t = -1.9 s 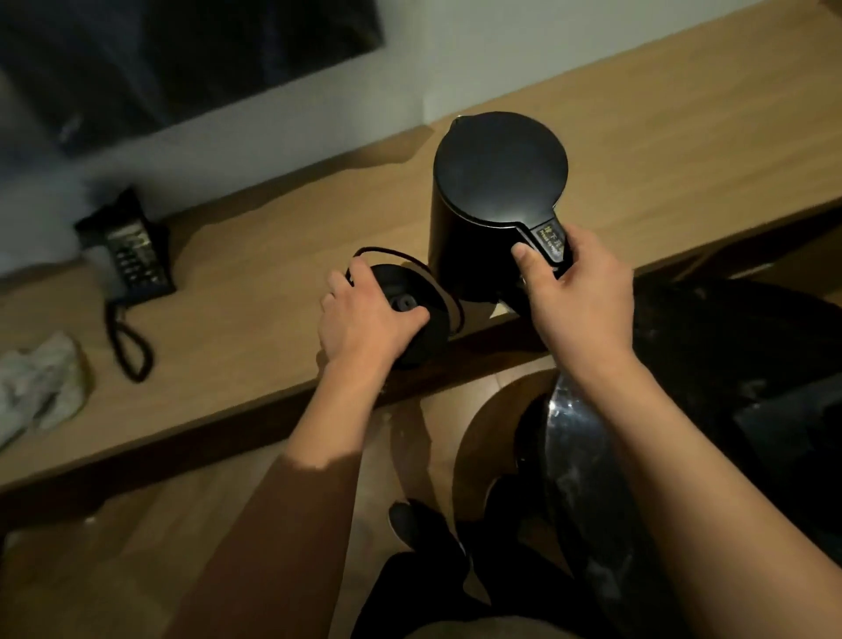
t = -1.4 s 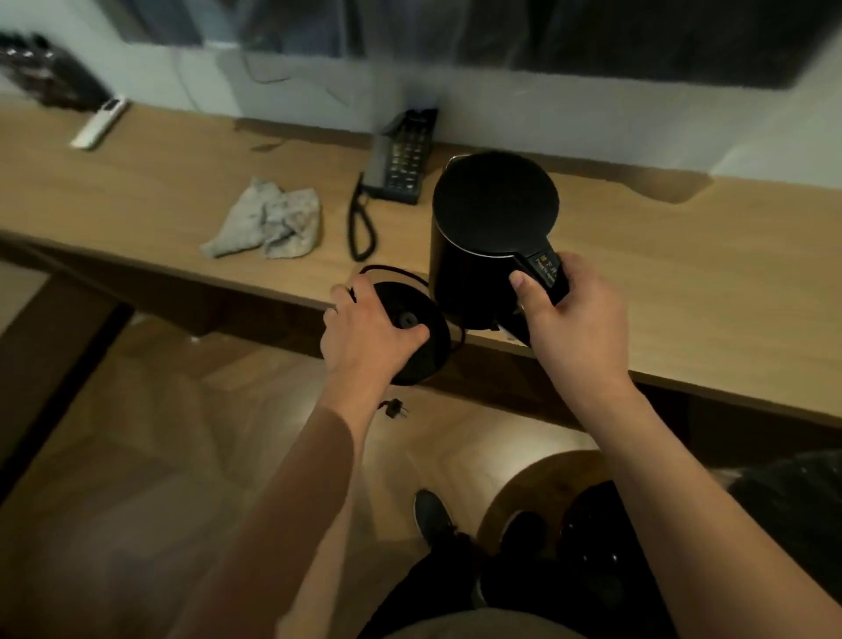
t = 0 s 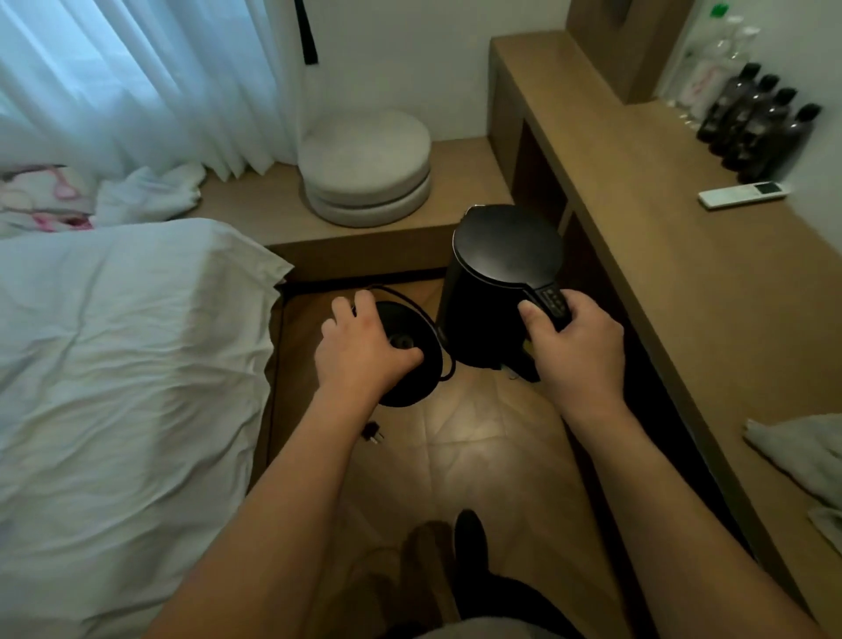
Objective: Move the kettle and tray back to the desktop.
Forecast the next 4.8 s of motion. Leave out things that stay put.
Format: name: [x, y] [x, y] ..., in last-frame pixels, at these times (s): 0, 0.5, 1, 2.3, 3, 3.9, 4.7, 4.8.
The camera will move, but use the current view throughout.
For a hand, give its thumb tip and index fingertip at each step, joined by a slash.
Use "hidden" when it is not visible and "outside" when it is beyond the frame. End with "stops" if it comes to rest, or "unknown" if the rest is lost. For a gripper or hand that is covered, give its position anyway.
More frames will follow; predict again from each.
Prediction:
black electric kettle: [499, 286] [434, 129] [405, 53] outside outside [690, 18] [721, 60] [721, 60]
round black kettle base with cord: [396, 352] [366, 195] [351, 112] [409, 2] [497, 28] [641, 29] [656, 114] [653, 118]
left hand: [420, 348]/[365, 296] [382, 192]/[342, 152] [364, 108]/[336, 75] [417, 1]/outside [502, 29]/[515, 2] [649, 23]/[661, 10] [649, 113]/[687, 112] [649, 117]/[685, 117]
right hand: [530, 301]/[531, 309] [454, 132]/[458, 140] [420, 51]/[427, 59] outside outside [689, 18]/[686, 31] [714, 62]/[711, 72] [713, 63]/[709, 72]

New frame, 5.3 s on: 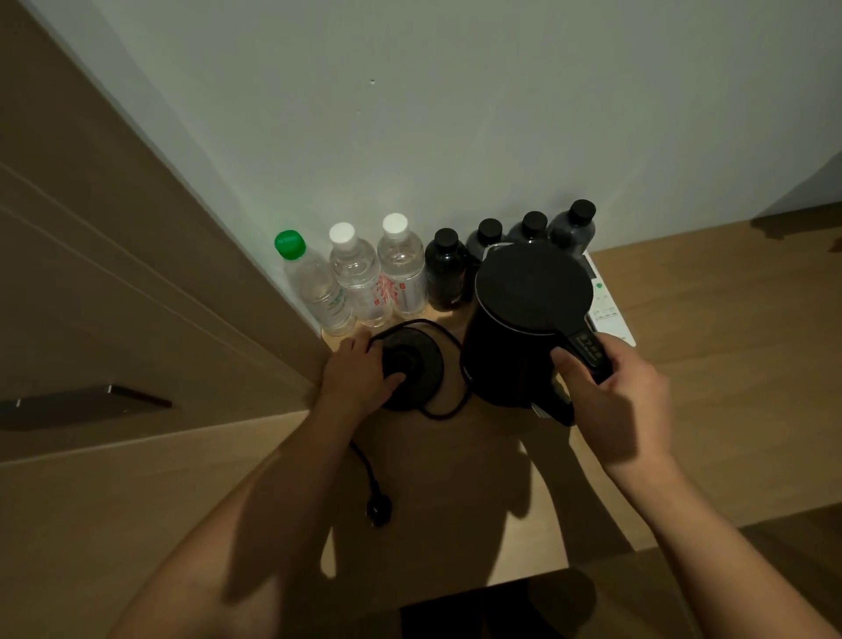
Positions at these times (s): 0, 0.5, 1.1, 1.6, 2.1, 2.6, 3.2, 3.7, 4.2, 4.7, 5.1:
black electric kettle: [522, 324] [481, 318] [449, 320] [396, 329] [403, 330] [394, 330] [395, 330] [398, 334] [410, 331] [425, 324] [407, 321]
left hand: [403, 373]/[379, 336] [386, 373]/[365, 345] [360, 400]/[360, 354] [325, 330]/[352, 327] [350, 311]/[364, 330] [326, 339]/[342, 343] [333, 331]/[340, 345] [338, 329]/[341, 340] [366, 330]/[355, 345] [361, 327]/[398, 331] [346, 327]/[385, 333]
right hand: [558, 347]/[564, 351] [503, 345]/[511, 340] [473, 342]/[478, 337] [415, 350]/[420, 349] [417, 361]/[421, 351] [408, 363]/[417, 364] [419, 352]/[420, 340] [422, 379]/[426, 374] [446, 365]/[443, 344] [453, 355]/[450, 332] [426, 352]/[429, 346]

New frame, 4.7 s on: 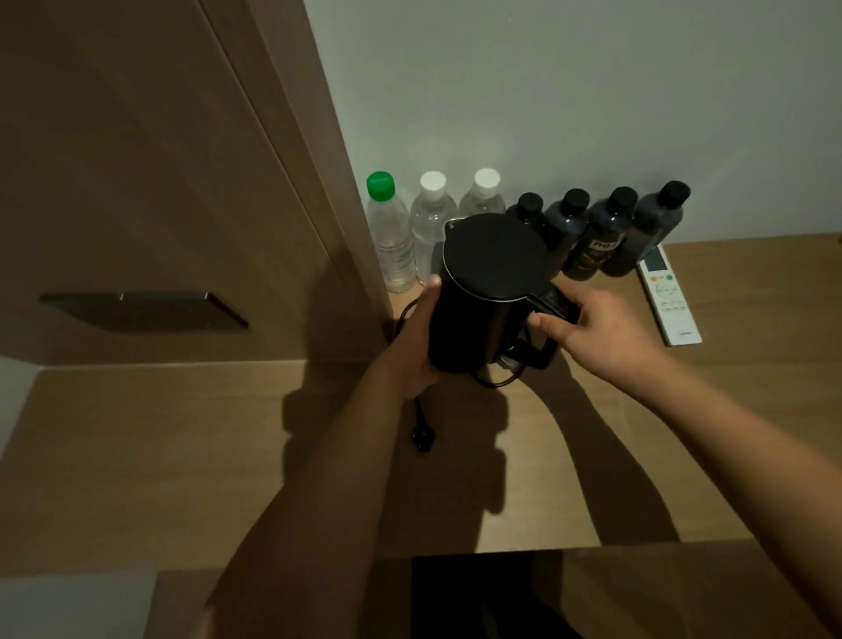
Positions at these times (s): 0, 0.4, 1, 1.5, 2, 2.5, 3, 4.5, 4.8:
black electric kettle: [484, 292] [466, 287] [457, 293] [465, 296] [463, 295] [433, 285] [433, 285] hidden hidden
left hand: [439, 276]/[468, 289] [422, 275]/[454, 290] [404, 275]/[442, 296] [415, 282]/[456, 298] [436, 273]/[448, 295] [565, 294]/[544, 236] outside outside outside
right hand: [533, 314]/[530, 292] [507, 307]/[510, 302] [492, 330]/[491, 320] [502, 336]/[511, 337] [504, 336]/[499, 320] [636, 338]/[673, 276] outside unknown

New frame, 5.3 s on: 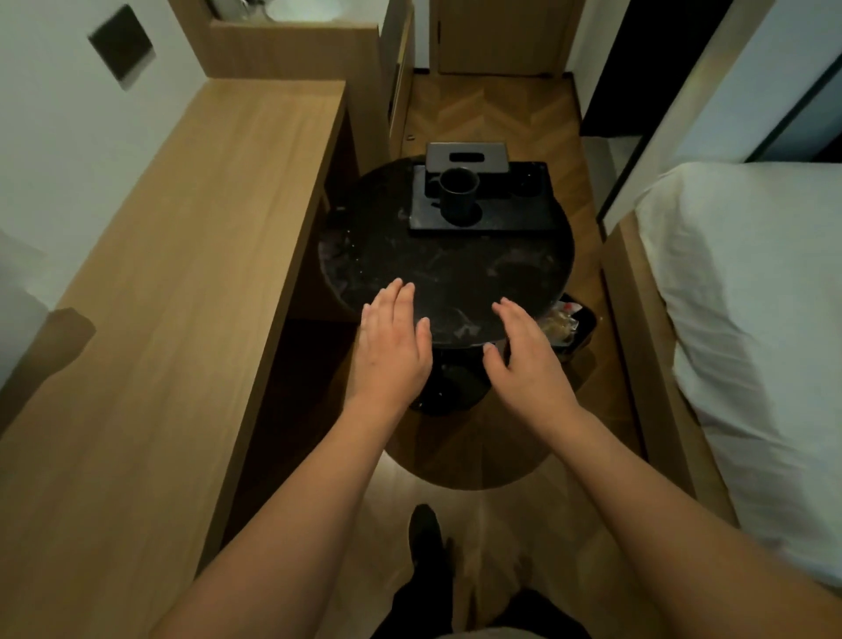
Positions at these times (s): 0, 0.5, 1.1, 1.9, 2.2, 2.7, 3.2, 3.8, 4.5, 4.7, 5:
black rectangular tray: [483, 199] [483, 199] [483, 199] [485, 199] [479, 199] [439, 195] [344, 272] outside outside outside hidden
gray tissue box: [467, 159] [467, 159] [467, 159] [466, 168] [457, 172] [403, 168] [281, 260] outside hidden hidden hidden
dark mug: [458, 190] [458, 190] [458, 190] [455, 216] [447, 224] [408, 228] [332, 325] outside outside outside hidden
round black ashtray: [526, 178] [526, 178] [526, 178] [527, 180] [520, 179] [473, 160] [348, 202] [149, 551] outside hidden hidden
left hand: [422, 320]/[405, 286] [443, 215]/[426, 195] [411, 169]/[395, 171] [414, 170]/[417, 194] [409, 154]/[406, 186] [365, 160]/[346, 198] [237, 275]/[237, 336] outside unknown
right hand: [485, 342]/[496, 296] [515, 222]/[524, 195] [531, 167]/[547, 162] [545, 168]/[552, 185] [536, 162]/[549, 181] [495, 140]/[506, 160] [357, 180]/[373, 192] [137, 485]/[178, 462] outside unknown

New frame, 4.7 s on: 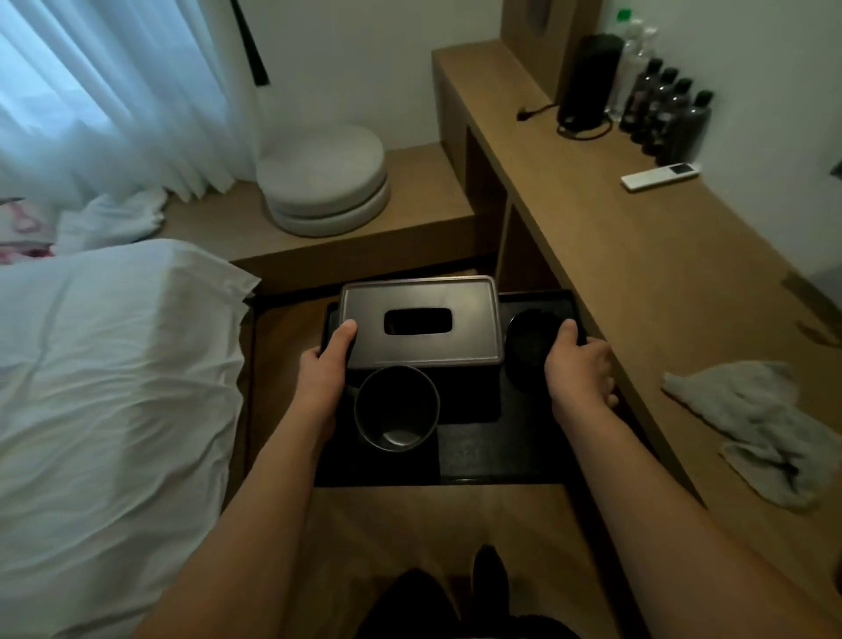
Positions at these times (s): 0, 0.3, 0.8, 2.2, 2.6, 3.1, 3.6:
black rectangular tray: [451, 391] [425, 300] [399, 192] [497, 127] [526, 158] [537, 168] [529, 174]
gray tissue box: [420, 321] [393, 233] [375, 134] [516, 89] [548, 126] [559, 138] [543, 138]
dark mug: [396, 408] [380, 317] [364, 209] [476, 134] [503, 161] [513, 168] [503, 175]
round black ashtray: [533, 339] [486, 236] [440, 130] [532, 82] [568, 122] [581, 137] [580, 146]
left hand: [352, 317]/[345, 346] [336, 230]/[335, 268] [328, 121]/[328, 167] [496, 58]/[483, 87] [532, 97]/[519, 120] [549, 106]/[531, 138] [517, 125]/[501, 155]
right hand: [575, 321]/[589, 340] [524, 227]/[537, 250] [479, 133]/[493, 160] [569, 132]/[563, 163] [595, 173]/[588, 201] [601, 184]/[591, 209] [599, 164]/[602, 189]

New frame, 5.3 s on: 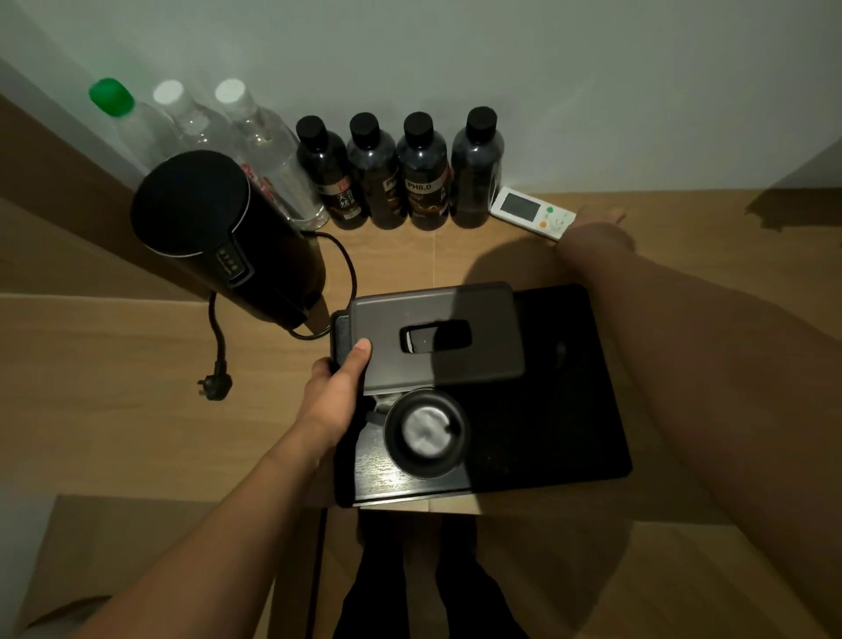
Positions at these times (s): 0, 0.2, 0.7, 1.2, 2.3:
black rectangular tray: [476, 395] [487, 391] [485, 383] [479, 355] [476, 309]
gray tissue box: [435, 337] [447, 332] [446, 323] [448, 294] [447, 250]
dark mug: [426, 432] [437, 424] [431, 415] [427, 375] [424, 327]
round black ashtray: [546, 345] [555, 341] [555, 333] [554, 314] [549, 270]
white remote control: [542, 216] [547, 212] [559, 203] stops
left hand: [369, 334]/[354, 355] [381, 326]/[366, 350] [381, 323]/[371, 340] [382, 283]/[354, 316] [374, 256]/[363, 285]
right hand: [562, 243]/[590, 220] [579, 231]/[605, 202] [583, 234]/[619, 189] [592, 298]/[613, 315] [584, 258]/[608, 272]

